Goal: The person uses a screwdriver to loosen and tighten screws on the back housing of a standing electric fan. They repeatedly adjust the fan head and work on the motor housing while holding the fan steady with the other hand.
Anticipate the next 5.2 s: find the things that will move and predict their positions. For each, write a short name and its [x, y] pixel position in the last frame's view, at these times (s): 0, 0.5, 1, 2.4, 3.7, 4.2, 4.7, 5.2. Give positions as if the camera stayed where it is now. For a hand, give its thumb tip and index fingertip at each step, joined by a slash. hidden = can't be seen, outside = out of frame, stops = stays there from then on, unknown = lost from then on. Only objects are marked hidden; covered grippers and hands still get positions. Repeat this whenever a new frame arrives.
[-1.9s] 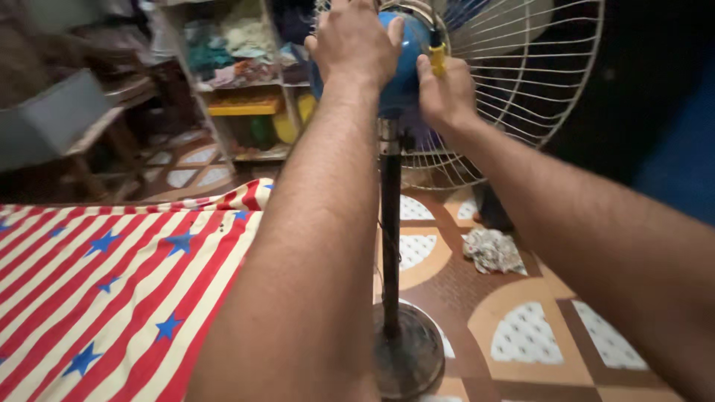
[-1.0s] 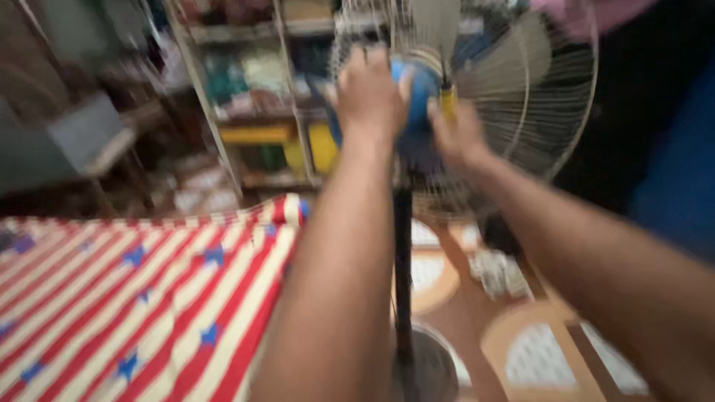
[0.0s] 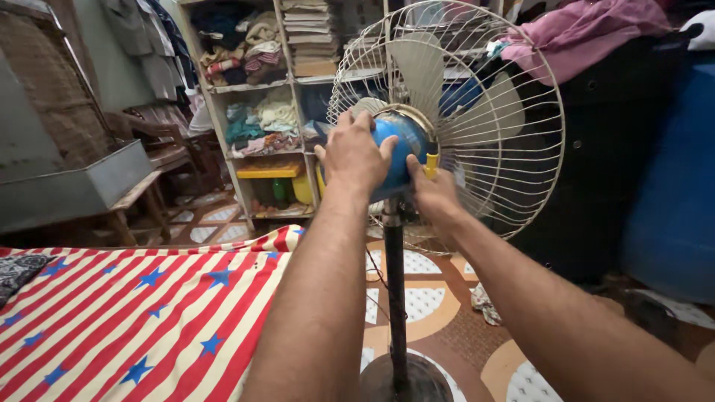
yellow-handled screwdriver: [431, 163] [421, 171] [418, 182] [412, 179] [410, 189] [414, 182] [420, 175] [420, 165]
left hand: [394, 143]/[370, 125] [395, 145]/[370, 122] [396, 144]/[370, 125] [395, 133]/[367, 114] [411, 157]/[358, 103] [414, 156]/[360, 101] [413, 144]/[361, 100] [413, 141]/[364, 107]
right hand: [410, 161]/[414, 185] [409, 163]/[421, 171] [412, 173]/[417, 170] [413, 166]/[420, 166] [413, 179]/[421, 171] [414, 174]/[419, 173] [417, 174]/[419, 170] [415, 160]/[416, 167]

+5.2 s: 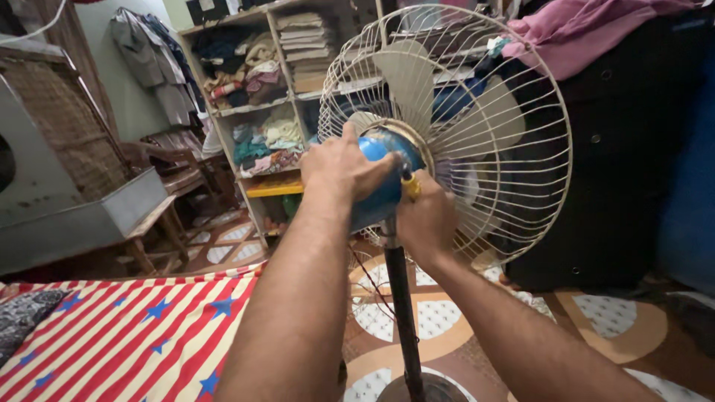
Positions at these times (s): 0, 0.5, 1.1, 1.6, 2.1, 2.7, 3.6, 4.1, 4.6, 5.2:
yellow-handled screwdriver: [410, 184] [432, 186] [481, 13] [493, 20] [489, 20] [493, 25] [432, 207] [440, 198] [419, 194] [389, 314]
left hand: [399, 160]/[346, 127] [401, 162]/[345, 120] [383, 222]/[324, 149] [372, 218]/[325, 150] [379, 214]/[329, 148] [408, 177]/[349, 151] [410, 167]/[365, 157] [412, 167]/[363, 149] [411, 167]/[357, 142] [398, 134]/[349, 147]
right hand: [404, 180]/[407, 187] [416, 179]/[411, 201] [483, 24]/[488, 15] [486, 29]/[498, 19] [484, 36]/[489, 35] [486, 38]/[493, 25] [408, 191]/[405, 194] [410, 188]/[408, 181] [411, 188]/[407, 185] [401, 181]/[404, 182]

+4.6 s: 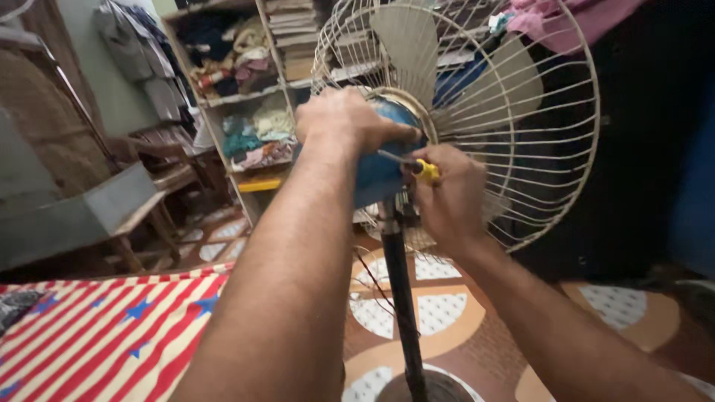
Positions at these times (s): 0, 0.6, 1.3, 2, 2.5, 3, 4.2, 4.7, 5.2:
yellow-handled screwdriver: [425, 171] [393, 307] hidden hidden hidden hidden hidden hidden hidden
left hand: [416, 140]/[354, 115] [400, 101]/[345, 120] [399, 101]/[350, 117] [387, 98]/[344, 108] [365, 106]/[340, 111] [363, 113]/[339, 113] [375, 202]/[340, 104] [362, 211]/[337, 109] [355, 210]/[344, 108]
right hand: [416, 163]/[411, 161] [404, 157]/[408, 157] [398, 152]/[411, 165] [406, 131]/[416, 143] [381, 103]/[372, 94] [370, 106]/[361, 87] [375, 102]/[367, 100] [386, 103]/[367, 105] [380, 108]/[367, 107]

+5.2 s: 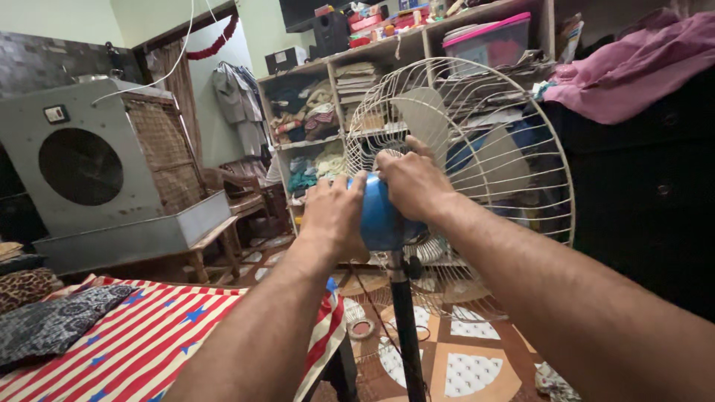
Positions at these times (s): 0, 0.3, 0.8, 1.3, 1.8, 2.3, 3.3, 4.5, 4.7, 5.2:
pedestal fan with blue motor housing: [402, 207] [401, 206] [401, 206] [401, 207] [399, 209] [400, 207] [400, 207] [423, 186] [425, 184] [433, 179]
left hand: [360, 258]/[360, 175] [366, 258]/[357, 174] [370, 258]/[358, 175] [370, 260]/[359, 174] [362, 261]/[351, 173] [371, 258]/[356, 174] [368, 261]/[361, 174] [388, 210]/[372, 159] [386, 220]/[368, 163] [372, 247]/[351, 161]
right hand: [391, 176]/[382, 174] [389, 176]/[383, 174] [383, 173]/[385, 175] [380, 175]/[387, 173] [390, 175]/[388, 172] [381, 175]/[388, 173] [381, 174]/[388, 173] [383, 168]/[392, 160] [386, 167]/[396, 161] [401, 169]/[407, 162]

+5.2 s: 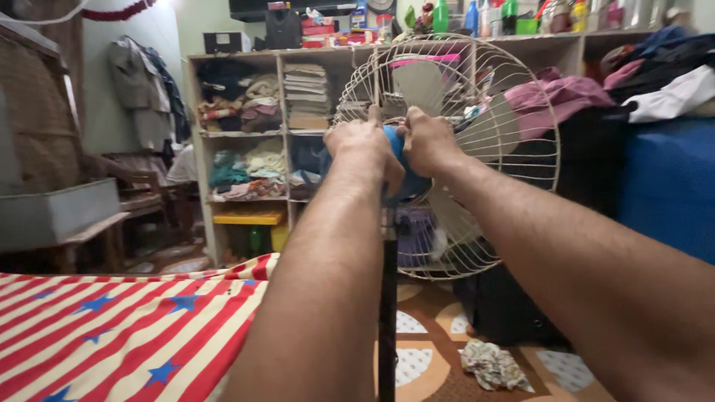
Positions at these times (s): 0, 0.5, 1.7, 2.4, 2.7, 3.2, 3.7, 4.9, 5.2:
yellow-handled screwdriver: hidden hidden hidden hidden hidden [434, 266] [394, 133] [453, 189] [504, 206]
left hand: [387, 193]/[365, 111] [397, 198]/[372, 117] [354, 184]/[355, 169] [369, 171]/[364, 156] [371, 181]/[361, 167] [332, 204]/[329, 177] [348, 162]/[343, 161] [419, 182]/[405, 180] [460, 198]/[447, 196]
right hand: [405, 131]/[408, 126] [429, 181]/[439, 184] [367, 160]/[359, 193] outside outside [418, 298]/[430, 260] [360, 168]/[414, 91] [423, 197]/[473, 177] [474, 206]/[475, 205]

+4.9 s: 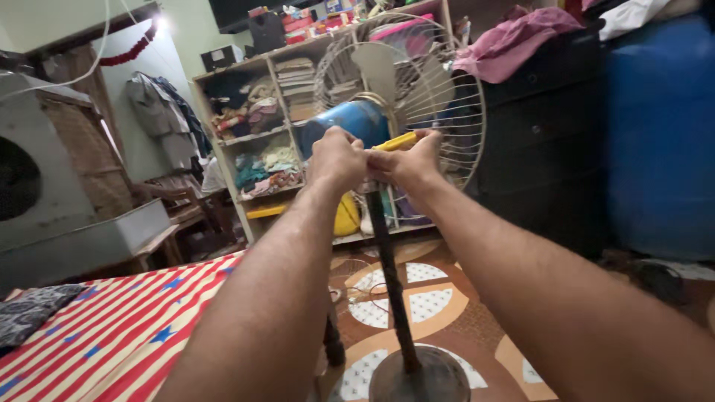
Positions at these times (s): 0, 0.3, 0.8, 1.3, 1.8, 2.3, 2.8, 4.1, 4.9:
yellow-handled screwdriver: [393, 143] [430, 148] [426, 156] [411, 199] [382, 205] hidden hidden [394, 236] [409, 242]
left hand: [362, 143]/[356, 144] [394, 148]/[388, 149] [395, 146]/[391, 145] [380, 188]/[378, 188] [358, 197]/[355, 195] [371, 194]/[367, 193] [363, 224]/[357, 222] [366, 232]/[369, 228] [366, 238]/[371, 239]
right hand: [369, 153]/[409, 131] [406, 152]/[411, 151] [427, 152]/[457, 151] [409, 196]/[432, 203] [375, 208]/[387, 198] [378, 211]/[378, 187] [377, 235]/[374, 223] [401, 245]/[398, 238] [407, 251]/[402, 238]

